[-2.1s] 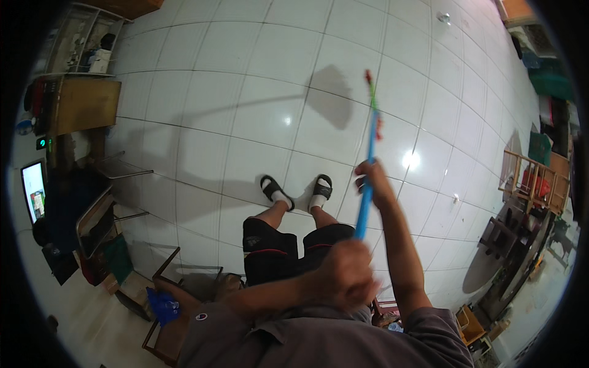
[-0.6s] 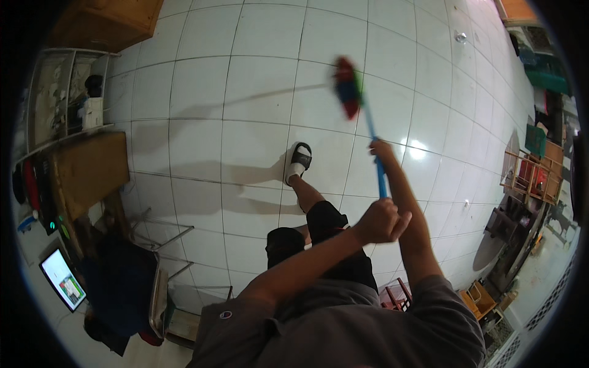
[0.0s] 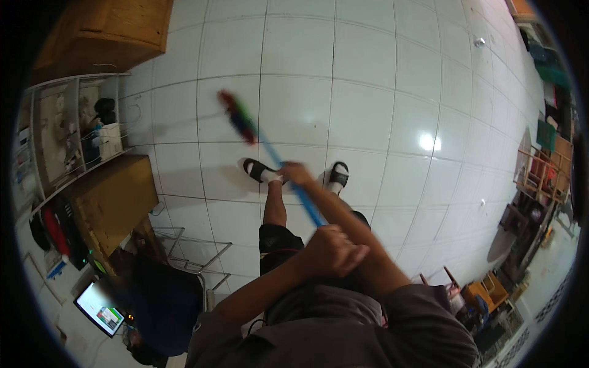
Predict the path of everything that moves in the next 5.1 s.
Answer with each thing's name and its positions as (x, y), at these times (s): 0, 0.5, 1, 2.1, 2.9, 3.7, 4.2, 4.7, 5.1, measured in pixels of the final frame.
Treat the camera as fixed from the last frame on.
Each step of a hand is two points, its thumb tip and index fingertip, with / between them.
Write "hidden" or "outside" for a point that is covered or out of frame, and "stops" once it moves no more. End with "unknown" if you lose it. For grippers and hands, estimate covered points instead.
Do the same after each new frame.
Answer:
broom with blue handle and red-green head: (271, 153) (201, 144) (160, 98) (111, 114) (103, 96) (99, 91) (225, 18) (180, 14) outside
left hand: (366, 252)/(345, 259) (221, 310)/(221, 297) (145, 148)/(148, 156) (128, 122)/(128, 123) (87, 146)/(87, 149) (70, 146)/(67, 148) (140, 79)/(137, 90) (155, 30)/(150, 37) (96, 9)/(94, 19)
right hand: (288, 169)/(285, 162) (242, 170)/(243, 173) (198, 107)/(201, 108) (121, 118)/(125, 121) (114, 107)/(120, 108) (118, 111)/(120, 113) (237, 48)/(241, 50) (199, 38)/(202, 41) (201, 1)/(197, 4)

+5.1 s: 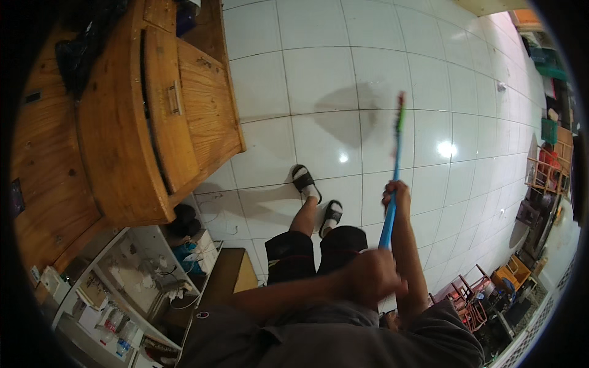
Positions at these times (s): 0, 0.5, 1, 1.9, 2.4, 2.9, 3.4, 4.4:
broom with blue handle and red-green head: (397, 166) (364, 134) (283, 169) (301, 2) (363, 25) (431, 70) (382, 105) (469, 167)
left hand: (400, 285)/(383, 284) (394, 231)/(379, 235) (404, 265)/(390, 275) (394, 24)/(381, 36) (502, 114)/(478, 117) (429, 116)/(413, 120) (457, 210)/(439, 206) (488, 194)/(481, 185)
right hand: (394, 180)/(391, 184) (369, 148)/(367, 150) (305, 195)/(306, 197) (308, 26)/(311, 29) (367, 70)/(362, 74) (410, 93)/(414, 98) (363, 144)/(362, 140) (443, 161)/(440, 163)

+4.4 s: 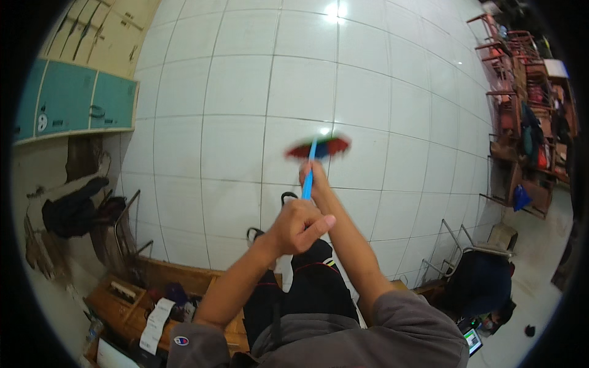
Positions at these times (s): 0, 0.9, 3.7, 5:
broom with blue handle and red-green head: (312, 158) (165, 275) (146, 153) (85, 196)
left hand: (329, 222)/(312, 232) (158, 277)/(169, 288) (126, 203)/(133, 211) (65, 255)/(75, 263)
right hand: (310, 160)/(311, 168) (188, 265)/(191, 266) (180, 156)/(184, 157) (105, 197)/(110, 199)

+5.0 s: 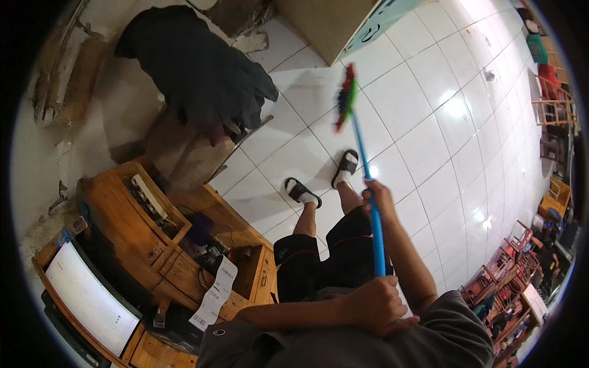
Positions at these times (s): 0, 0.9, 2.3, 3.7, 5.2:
broom with blue handle and red-green head: (363, 156) (432, 98) (388, 122) (395, 131) (446, 141)
brown metal-framed chair draped with a dark jacket: (198, 120) (198, 120) (198, 120) (209, 109) (312, 188)
left hand: (412, 309)/(388, 309) (458, 162)/(448, 174) (467, 231)/(453, 238) (219, 70)/(177, 103) (401, 271)/(388, 281)
right hand: (368, 179)/(363, 181) (418, 117)/(413, 120) (374, 153)/(367, 159) (413, 148)/(420, 153) (450, 129)/(461, 134)

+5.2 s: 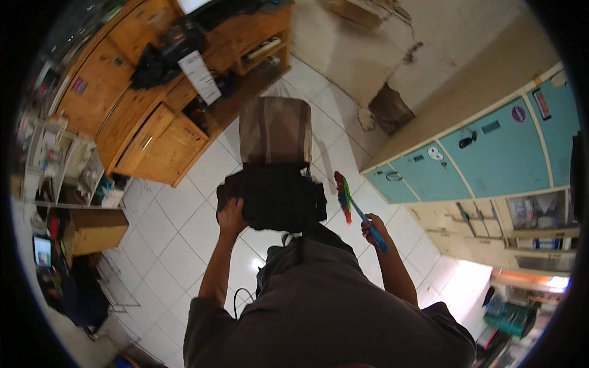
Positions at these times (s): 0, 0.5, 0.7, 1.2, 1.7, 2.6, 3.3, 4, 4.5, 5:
broom with blue handle and red-green head: (358, 212) (329, 208) (311, 205) (270, 206) (254, 191) (299, 85) (300, 56) (302, 46) (316, 41) (304, 21)
brown metal-framed chair draped with a dark jacket: (273, 166) (232, 229) (215, 235) (194, 228) (184, 221) stops
left hand: (248, 217)/(241, 203) (233, 292)/(220, 286) (215, 299)/(201, 292) (192, 283)/(178, 277) (240, 244)/(208, 218) (314, 98)/(309, 99) (327, 56)/(323, 57) (337, 44)/(335, 45) (343, 40)/(339, 41) (321, 25)/(317, 26)
right hand: (367, 212)/(368, 220) (346, 207)/(352, 211) (326, 204)/(331, 207) (284, 208)/(285, 214) (250, 196)/(253, 199) (295, 107)/(294, 110) (303, 72)/(304, 73) (305, 62)/(306, 63) (318, 56)/(318, 58) (300, 31)/(300, 34)

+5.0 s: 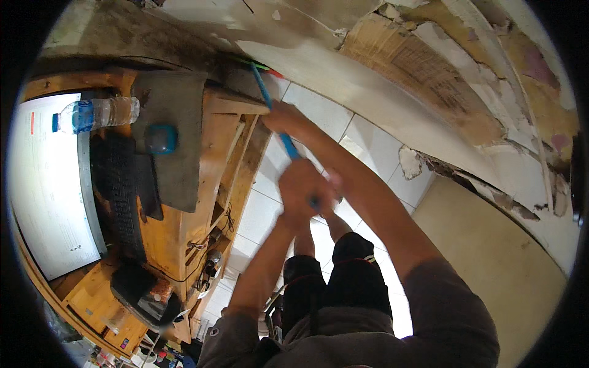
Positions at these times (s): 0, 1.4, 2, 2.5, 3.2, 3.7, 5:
broom with blue handle and red-green head: (270, 106) (217, 61) (257, 88) (322, 122) (321, 126) (301, 127) (382, 237)
left hand: (335, 187)/(325, 190) (229, 73)/(232, 80) (355, 178)/(320, 153) (315, 206)/(311, 201) (282, 241)/(282, 238) (274, 236)/(274, 233) (365, 321)/(361, 318)
right hand: (272, 121)/(275, 110) (239, 83)/(245, 81) (277, 104)/(279, 93) (346, 142)/(343, 138) (355, 150)/(356, 152) (323, 155)/(324, 152) (363, 246)/(360, 245)

